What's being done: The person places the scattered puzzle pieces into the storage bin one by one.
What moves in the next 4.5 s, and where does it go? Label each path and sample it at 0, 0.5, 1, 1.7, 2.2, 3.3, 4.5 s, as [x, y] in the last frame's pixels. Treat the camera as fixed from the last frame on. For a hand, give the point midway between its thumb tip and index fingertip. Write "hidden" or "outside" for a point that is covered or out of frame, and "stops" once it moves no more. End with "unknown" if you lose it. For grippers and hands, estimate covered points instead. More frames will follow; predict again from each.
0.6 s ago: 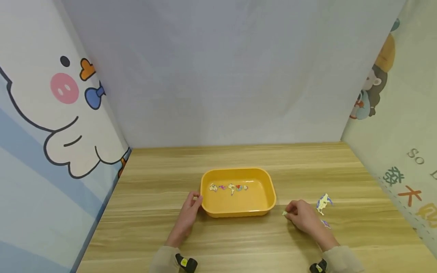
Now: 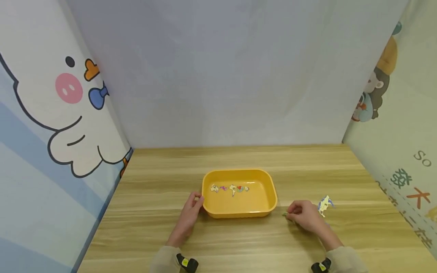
small green puzzle piece: [285, 215] [289, 212] [290, 205] [283, 187] [276, 185] [269, 181] [260, 179]
right hand: [281, 210] [283, 207] [284, 199] [277, 183] [271, 181] [263, 176] [255, 174]

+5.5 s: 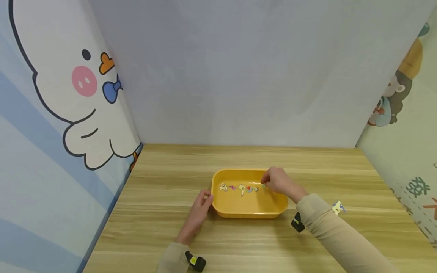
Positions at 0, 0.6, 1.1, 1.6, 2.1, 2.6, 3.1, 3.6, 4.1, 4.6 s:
right hand: [258, 181] [258, 182] [260, 184] [260, 183] [259, 180] [263, 182] [283, 187] [302, 196] [315, 211] [321, 221]

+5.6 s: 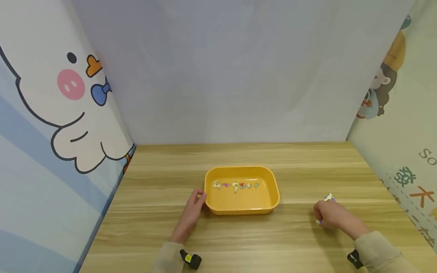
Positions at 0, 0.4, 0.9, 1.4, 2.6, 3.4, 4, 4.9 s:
purple puzzle piece: [320, 222] [320, 222] [321, 222] [323, 223] [308, 202] [284, 188] [268, 185] [252, 188]
right hand: [312, 215] [314, 216] [314, 216] [310, 215] [294, 194] [273, 181] [259, 179] [244, 181]

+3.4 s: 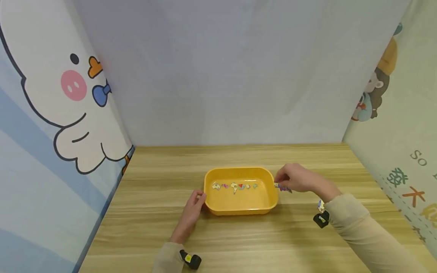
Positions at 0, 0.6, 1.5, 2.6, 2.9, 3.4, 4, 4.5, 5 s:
purple puzzle piece: [283, 187] [267, 184] [251, 188] [234, 197] [230, 200] [225, 202] [224, 203] [227, 202] [227, 202]
right hand: [271, 181] [258, 179] [243, 181] [228, 192] [226, 195] [222, 197] [220, 198] [225, 192] [236, 187]

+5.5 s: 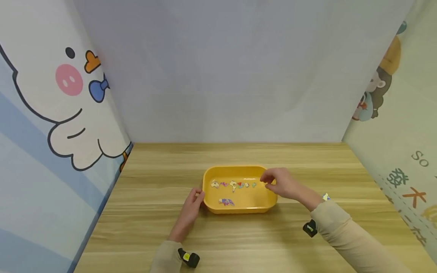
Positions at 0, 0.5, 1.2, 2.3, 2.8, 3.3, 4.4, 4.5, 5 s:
large cream and blue puzzle piece: [326, 198] [326, 198] [321, 202] [324, 208] [322, 209] [318, 201] [299, 186] [297, 186] [286, 183]
right hand: [259, 181] [297, 182] [313, 194] [318, 204] [315, 202] [309, 193] [293, 180] [291, 179] [281, 177]

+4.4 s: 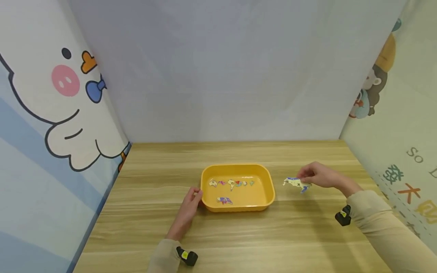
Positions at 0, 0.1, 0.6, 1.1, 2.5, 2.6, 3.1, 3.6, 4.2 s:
large cream and blue puzzle piece: [296, 184] [294, 183] [284, 181] [274, 180] [247, 187] [247, 188] [244, 195] stops
right hand: [291, 178] [289, 177] [279, 175] [270, 174] [245, 181] [245, 182] [243, 187] [244, 189] [242, 193]

